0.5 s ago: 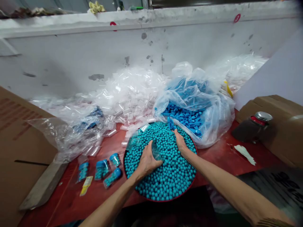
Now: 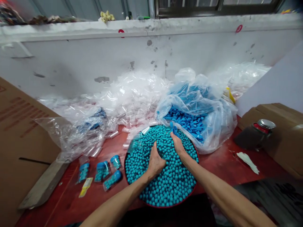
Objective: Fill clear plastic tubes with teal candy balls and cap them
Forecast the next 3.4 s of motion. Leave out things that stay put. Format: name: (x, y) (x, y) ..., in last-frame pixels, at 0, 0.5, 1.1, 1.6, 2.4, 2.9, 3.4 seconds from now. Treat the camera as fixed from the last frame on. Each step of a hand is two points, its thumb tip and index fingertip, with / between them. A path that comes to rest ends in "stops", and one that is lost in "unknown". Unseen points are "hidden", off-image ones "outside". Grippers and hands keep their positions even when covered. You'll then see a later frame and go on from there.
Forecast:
clear plastic tube: hidden hidden (158, 156) (158, 154) (156, 161) (154, 165) (156, 166)
blue plastic cap: hidden hidden hidden hidden (177, 141) (175, 149) (163, 161)
right hand: (171, 133)/(165, 133) (158, 140)/(156, 136) (173, 135)/(172, 132) (174, 142)/(173, 138) (182, 137)/(176, 135) (179, 150)/(178, 150) (169, 161)/(162, 156)

